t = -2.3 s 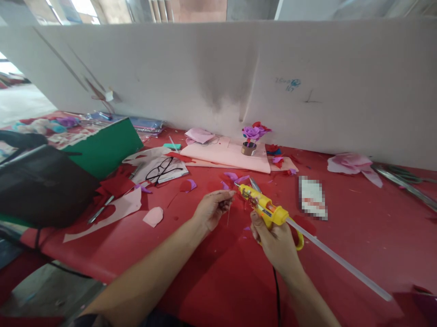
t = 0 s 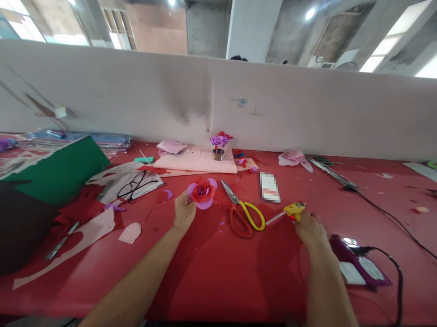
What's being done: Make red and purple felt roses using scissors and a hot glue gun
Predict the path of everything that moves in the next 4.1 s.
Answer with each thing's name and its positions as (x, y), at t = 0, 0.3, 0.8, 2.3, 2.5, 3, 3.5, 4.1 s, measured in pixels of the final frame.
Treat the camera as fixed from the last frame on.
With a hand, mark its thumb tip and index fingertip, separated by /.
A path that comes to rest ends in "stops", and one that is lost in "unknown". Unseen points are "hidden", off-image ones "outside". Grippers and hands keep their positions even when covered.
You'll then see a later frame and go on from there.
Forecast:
red and purple rose on a thin stem: (202, 193) (199, 192) (194, 187) (183, 179) (182, 179) (172, 170) (182, 171) (184, 170)
left hand: (202, 197)/(200, 191) (203, 196)/(200, 191) (195, 190)/(193, 190) (194, 188)/(192, 188) (186, 184)/(185, 182) (177, 183)/(175, 182) (182, 184)/(180, 185) (186, 186)/(186, 185)
right hand: (297, 218)/(302, 214) (283, 223)/(277, 215) (216, 203)/(211, 200) (210, 202)/(206, 203) (216, 195)/(213, 197) (233, 200)/(227, 199) (194, 219)/(199, 229) (205, 213)/(203, 210)

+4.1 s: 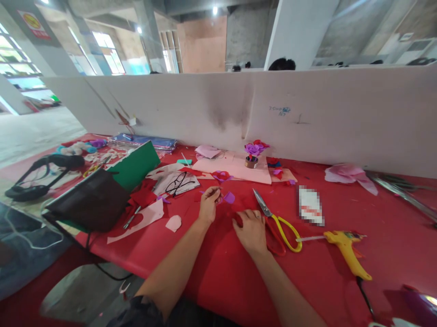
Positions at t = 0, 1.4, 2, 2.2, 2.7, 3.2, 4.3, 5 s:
red and purple rose on a thin stem: (221, 176) (178, 172) (201, 171) (224, 177) (221, 179) (219, 179) (212, 178) (232, 184)
red scalloped felt strip: (191, 172) (196, 177) (229, 194) (240, 199) (244, 201) (241, 201) (242, 205) (243, 220)
left hand: (222, 191)/(221, 190) (188, 179)/(191, 181) (210, 183)/(212, 186) (224, 190)/(224, 200) (233, 196)/(229, 194) (232, 199)/(229, 198) (228, 193)/(220, 196) (235, 202)/(236, 202)
right hand: (236, 219)/(235, 215) (204, 183)/(199, 180) (232, 190)/(236, 189) (245, 204)/(249, 200) (253, 206)/(254, 201) (248, 210)/(254, 195) (271, 232)/(264, 228) (339, 255)/(354, 258)

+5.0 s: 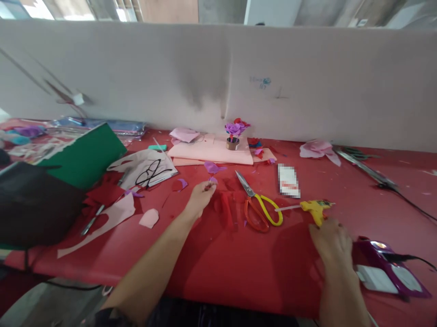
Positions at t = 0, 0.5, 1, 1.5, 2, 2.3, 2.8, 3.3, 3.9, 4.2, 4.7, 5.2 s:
yellow hot glue gun: (317, 211) (352, 199) (271, 209) (244, 208) (235, 201) (234, 201) (234, 207) (242, 221) (257, 246) (306, 235) (316, 207) (317, 211)
red and purple rose on a thin stem: (213, 168) (224, 179) (216, 177) (211, 177) (212, 177) (213, 177) (214, 176) (214, 176) (213, 177) (212, 176) (204, 167) (223, 166)
red scalloped felt strip: (226, 205) (227, 209) (226, 204) (219, 204) (218, 203) (218, 204) (219, 206) (221, 204) (223, 208) (223, 206) (222, 187) (244, 208)
left hand: (218, 187)/(219, 187) (228, 193)/(227, 195) (220, 199)/(218, 193) (214, 196)/(213, 198) (212, 198)/(214, 198) (212, 198)/(214, 199) (211, 198)/(213, 199) (211, 199)/(213, 199) (211, 198)/(213, 199) (211, 196)/(212, 196) (212, 184)/(208, 184) (231, 193)/(229, 192)
right hand: (314, 223)/(325, 223) (333, 209)/(336, 208) (261, 221)/(261, 222) (243, 214)/(238, 223) (231, 206)/(233, 217) (229, 207)/(233, 218) (230, 213)/(237, 227) (237, 229)/(247, 245) (252, 256)/(268, 281) (293, 242)/(298, 251) (319, 215)/(326, 213) (259, 175)/(243, 186)

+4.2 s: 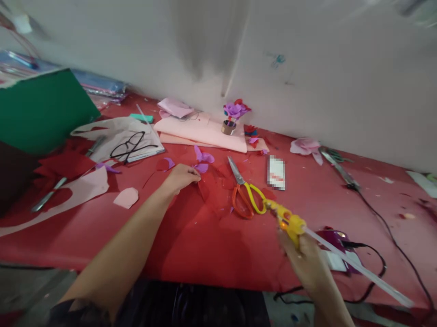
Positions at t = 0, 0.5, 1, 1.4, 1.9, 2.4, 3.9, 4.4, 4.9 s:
yellow hot glue gun: (290, 223) (297, 198) (299, 202) stops
red and purple rose on a thin stem: (203, 158) (197, 146) (221, 147) (214, 154) (229, 152) (236, 159) (239, 159) (244, 163) (247, 166)
red scalloped felt strip: (212, 191) (214, 171) (237, 194) (228, 191) (227, 183) (231, 182) (231, 188) (231, 192) (234, 194)
left hand: (201, 179)/(201, 179) (204, 166)/(199, 165) (226, 177)/(223, 176) (221, 177)/(218, 178) (217, 170)/(218, 166) (223, 177)/(221, 174) (226, 181)/(220, 177) (229, 183)/(223, 181) (229, 184)/(224, 181)
right hand: (277, 229)/(278, 237) (299, 206)/(304, 204) (257, 162)/(239, 172) (231, 179)/(231, 180) (232, 176)/(233, 178) (234, 176)/(233, 178) (233, 181)/(233, 177) (229, 184)/(231, 181) unknown

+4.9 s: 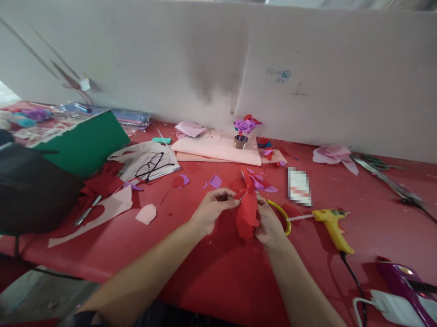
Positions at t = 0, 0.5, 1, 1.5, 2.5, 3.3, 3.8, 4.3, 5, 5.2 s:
red and purple rose on a thin stem: (259, 182) (262, 184) (258, 184) (256, 183) (255, 182) (250, 180) (244, 181) (241, 181) (235, 179) (239, 179)
red scalloped felt strip: (247, 213) (247, 216) (248, 219) (249, 218) (248, 217) (249, 201) (246, 202) stops
left hand: (241, 202)/(236, 198) (242, 202)/(237, 200) (243, 202)/(241, 204) (244, 208)/(241, 207) (243, 208)/(243, 207) (239, 202)/(244, 201) (241, 198)/(241, 200) (243, 198)/(241, 203) (238, 194)/(235, 194) (238, 195)/(235, 195)

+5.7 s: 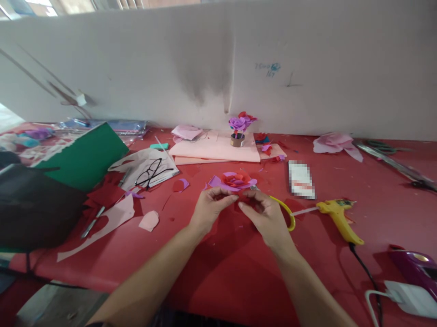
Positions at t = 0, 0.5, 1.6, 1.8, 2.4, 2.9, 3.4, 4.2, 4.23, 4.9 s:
red and purple rose on a thin stem: (234, 181) (235, 180) (226, 179) (230, 178) (225, 180) (230, 180) (229, 175) (227, 177) (226, 177) (231, 175)
right hand: (239, 202)/(240, 196) (238, 204)/(239, 197) (234, 206)/(237, 202) (232, 206)/(237, 205) (230, 206)/(235, 201) (232, 206)/(236, 205) (233, 206)/(235, 200) (231, 205)/(233, 202) (231, 205)/(233, 204) (233, 203)/(238, 203)

